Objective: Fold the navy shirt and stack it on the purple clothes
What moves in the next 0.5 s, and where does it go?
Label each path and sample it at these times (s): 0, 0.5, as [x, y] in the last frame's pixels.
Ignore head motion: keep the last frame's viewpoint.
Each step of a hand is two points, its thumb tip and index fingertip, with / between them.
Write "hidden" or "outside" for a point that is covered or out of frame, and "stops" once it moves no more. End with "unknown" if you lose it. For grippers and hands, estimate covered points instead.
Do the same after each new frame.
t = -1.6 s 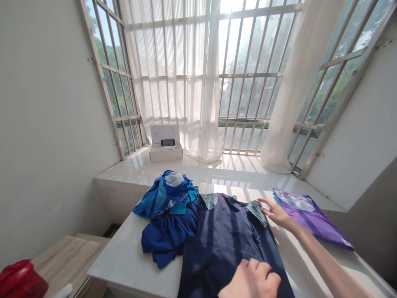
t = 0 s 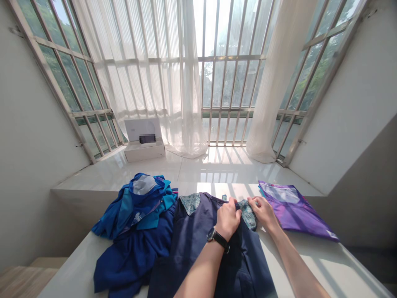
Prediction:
right hand: [249, 197]/[253, 206] [246, 207]/[254, 212]

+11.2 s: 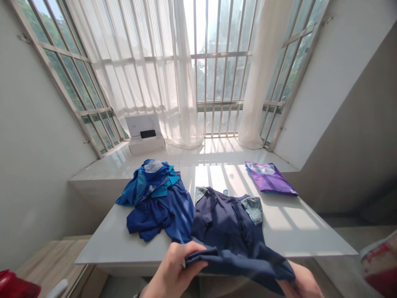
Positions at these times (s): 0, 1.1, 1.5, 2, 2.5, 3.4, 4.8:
navy shirt with patterned sleeves: [231, 236] [229, 219] [230, 219] [232, 219] [235, 214] [230, 209] [242, 225]
left hand: [205, 257]/[206, 254] [208, 191]/[200, 190] [207, 192]/[203, 191] [210, 187]/[207, 189] [207, 186]/[207, 185] [219, 200]/[214, 188] [225, 218]/[241, 219]
right hand: [270, 257]/[258, 245] [248, 195]/[260, 201] [248, 197]/[257, 203] [250, 195]/[254, 199] [250, 194]/[254, 198] [239, 206]/[245, 195] [269, 264]/[272, 252]

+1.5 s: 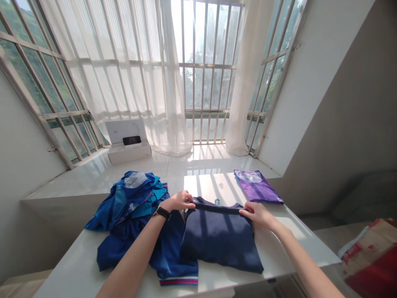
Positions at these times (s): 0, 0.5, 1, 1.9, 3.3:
navy shirt with patterned sleeves: [221, 236] [223, 235] [225, 229] [221, 223] [234, 242]
left hand: [196, 207]/[191, 206] [199, 202]/[197, 204] [197, 200]/[196, 199] [210, 216]/[204, 201] [217, 241]/[233, 238]
right hand: [238, 210]/[247, 215] [240, 208]/[244, 211] [240, 206]/[243, 209] [229, 220]/[235, 206] [265, 289]/[265, 272]

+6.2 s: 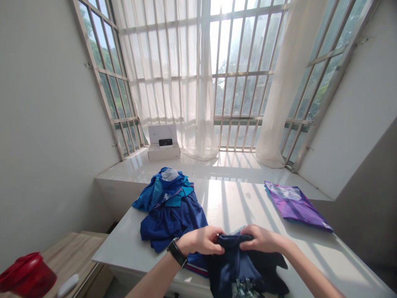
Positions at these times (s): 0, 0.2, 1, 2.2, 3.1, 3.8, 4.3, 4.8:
navy shirt with patterned sleeves: [245, 267] [252, 260] [246, 250] [246, 252] [243, 254] [245, 259] [231, 254] [228, 217]
left hand: [225, 258]/[226, 247] [238, 240]/[235, 236] [230, 225]/[228, 222] [226, 226]/[214, 234] [249, 262]/[246, 232] [240, 260]/[238, 241] [236, 271]/[232, 261] [229, 216]/[233, 208]
right hand: [243, 247]/[246, 250] [251, 240]/[252, 242] [242, 231]/[245, 231] [247, 226]/[263, 237] [247, 237]/[243, 226] [255, 257]/[254, 249] [243, 260]/[237, 244] [244, 223]/[258, 213]

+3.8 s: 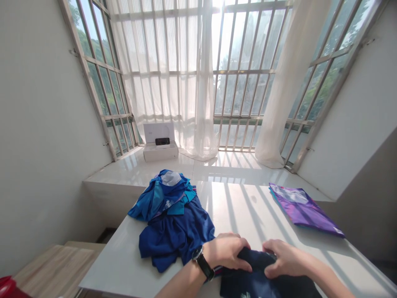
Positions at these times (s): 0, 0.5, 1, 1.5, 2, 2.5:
navy shirt with patterned sleeves: [264, 277] [254, 277] [247, 231] [246, 224] [247, 223] [251, 231]
left hand: [256, 277]/[251, 253] [260, 297]/[251, 282] [245, 229]/[247, 217] [227, 205]/[238, 207] [228, 205]/[233, 203] [225, 205]/[228, 201]
right hand: [271, 272]/[269, 262] [263, 280]/[253, 259] [262, 235]/[273, 222] [264, 239]/[261, 231] [252, 236]/[254, 227] [268, 241]/[262, 228]

